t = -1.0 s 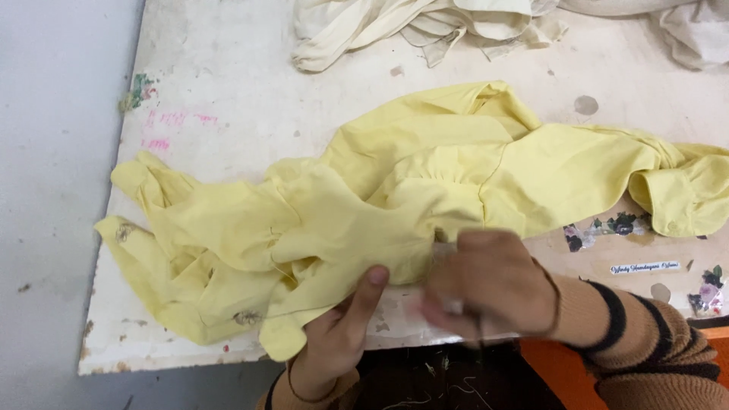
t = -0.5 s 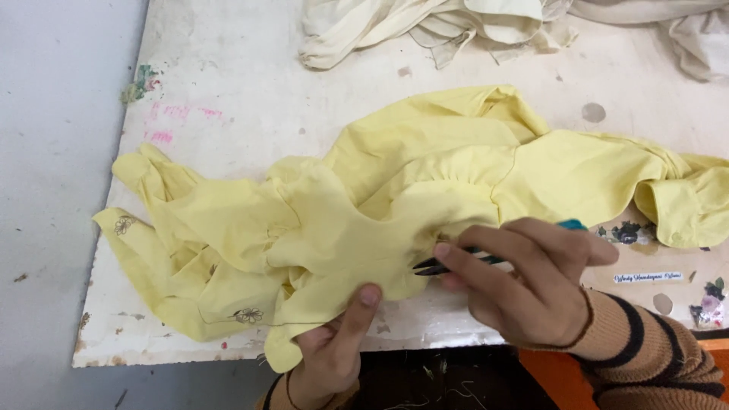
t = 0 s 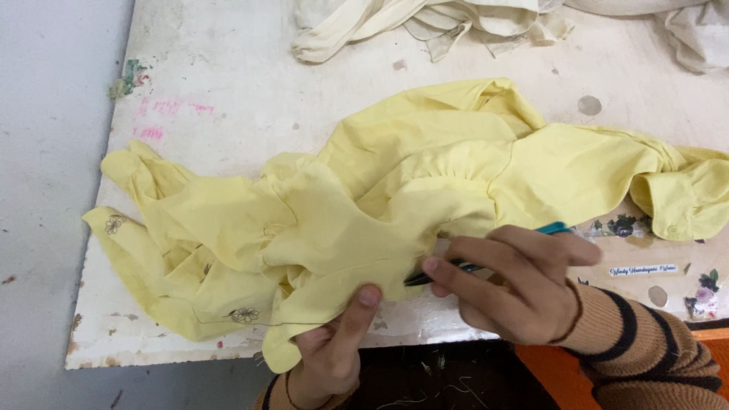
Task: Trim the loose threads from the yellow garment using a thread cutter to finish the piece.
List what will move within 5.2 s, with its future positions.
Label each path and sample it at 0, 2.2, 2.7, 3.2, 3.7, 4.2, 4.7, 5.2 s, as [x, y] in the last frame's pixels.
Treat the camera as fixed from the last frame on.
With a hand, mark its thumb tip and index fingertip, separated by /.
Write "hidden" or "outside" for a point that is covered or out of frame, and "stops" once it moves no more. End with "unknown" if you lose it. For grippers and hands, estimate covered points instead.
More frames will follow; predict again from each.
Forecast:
yellow garment: [378, 212] [373, 201] [370, 219] [363, 224] [365, 218] [367, 220] [375, 202] [380, 207]
teal and black thread cutter: [473, 261] [638, 126] [448, 287] [454, 281] [489, 328] [586, 100] [457, 292] [482, 307]
left hand: [377, 290]/[353, 253] [270, 285]/[257, 300] [367, 298]/[338, 310] [388, 296]/[371, 291] [385, 298]/[370, 302] [360, 298]/[332, 327] [327, 275]/[332, 245] [385, 288]/[366, 234]
right hand: [450, 283]/[438, 262] [557, 150]/[574, 140] [421, 318]/[407, 283] [442, 288]/[429, 265] [425, 315]/[424, 312] [570, 95]/[554, 97] [419, 242]/[424, 239] [414, 290]/[423, 256]

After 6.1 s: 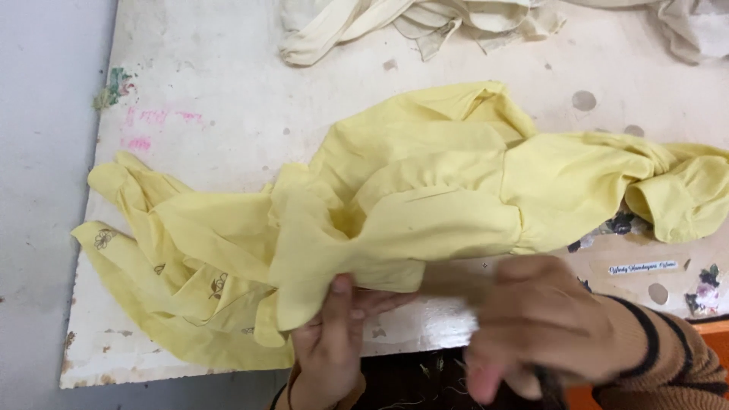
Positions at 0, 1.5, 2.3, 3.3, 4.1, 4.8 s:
yellow garment: [374, 214] [380, 219] [390, 213] [384, 209] [391, 214] [397, 217]
teal and black thread cutter: [544, 382] [512, 274] [488, 351] [484, 271] [496, 279] [528, 279]
left hand: [347, 284]/[354, 263] [349, 333]/[376, 351] [392, 274]/[408, 278] [446, 295]/[398, 291] [460, 302]/[416, 304] [456, 316]/[435, 303]
right hand: [492, 372]/[462, 345] [468, 273]/[441, 270] [426, 301]/[430, 294] [470, 281]/[442, 266] [487, 297]/[453, 275] [491, 280]/[476, 256]

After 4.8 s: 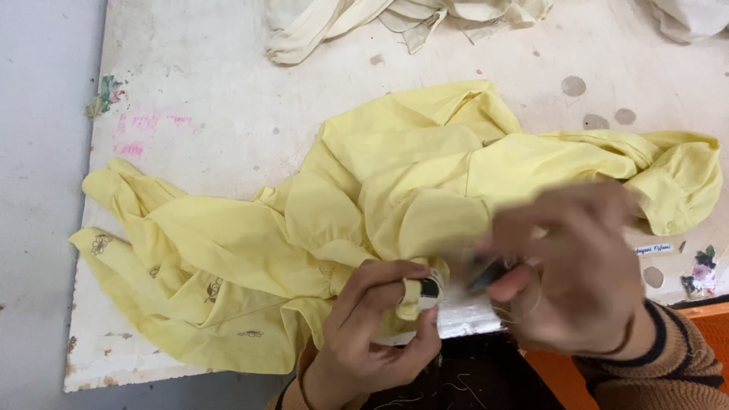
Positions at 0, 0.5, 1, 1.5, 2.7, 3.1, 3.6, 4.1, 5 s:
yellow garment: [370, 212] [389, 214] [387, 233] [381, 228] [379, 217] [377, 209] [373, 209] stops
teal and black thread cutter: [501, 269] [512, 334] [533, 370] [479, 298] [512, 339] [514, 357] [499, 373] [478, 287] [458, 279]
left hand: [431, 308]/[410, 296] [397, 310]/[425, 310] [426, 327]/[412, 326] [413, 324]/[401, 319] [373, 321]/[379, 317] [391, 313]/[382, 303] [392, 307]/[387, 292] [392, 300]/[385, 292] [389, 301]/[382, 292]
right hand: [466, 271]/[450, 247] [455, 310]/[437, 305] [463, 356]/[467, 319] [452, 312]/[445, 288] [432, 338]/[460, 359] [447, 309]/[438, 293] [458, 344]/[428, 357] [444, 298]/[441, 279] [444, 279]/[432, 268]

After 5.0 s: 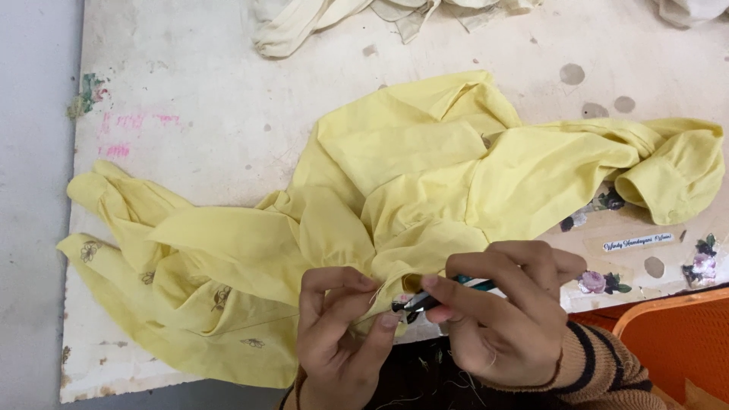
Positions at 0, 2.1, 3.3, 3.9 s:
yellow garment: [369, 212] [364, 226] stops
teal and black thread cutter: [461, 288] outside [541, 357] [512, 388]
left hand: [390, 312]/[382, 303] [413, 352]/[377, 324] [385, 331]/[375, 350] [394, 332]/[381, 346]
right hand: [446, 288]/[433, 278] [694, 43]/[666, 43] [539, 371]/[499, 336] [502, 398]/[467, 343]

